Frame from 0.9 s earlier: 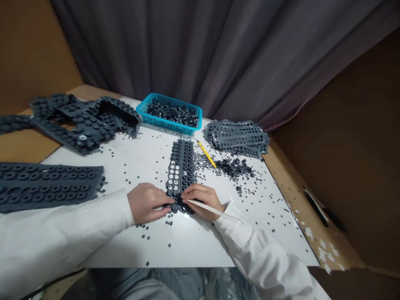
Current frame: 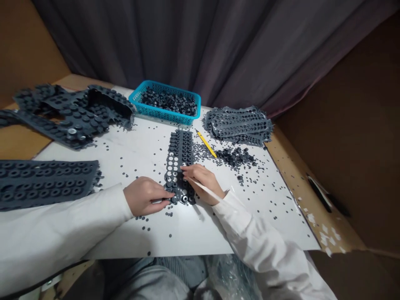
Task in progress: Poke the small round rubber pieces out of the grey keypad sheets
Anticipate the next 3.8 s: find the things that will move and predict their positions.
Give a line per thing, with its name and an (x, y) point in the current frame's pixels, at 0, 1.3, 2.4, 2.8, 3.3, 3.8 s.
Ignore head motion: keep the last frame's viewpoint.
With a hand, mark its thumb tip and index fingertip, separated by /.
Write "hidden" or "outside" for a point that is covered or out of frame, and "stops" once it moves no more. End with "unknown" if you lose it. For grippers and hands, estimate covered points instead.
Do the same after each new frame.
long white poking stick: (211, 193) (219, 205) (209, 226) (215, 203) (206, 217) (206, 230)
left hand: (169, 199)/(174, 198) (168, 199)/(165, 196) stops
right hand: (187, 180)/(183, 182) (186, 196)/(185, 197) (182, 193)/(175, 189) (182, 198)/(181, 198) (174, 209)/(173, 207) (178, 194)/(172, 188)

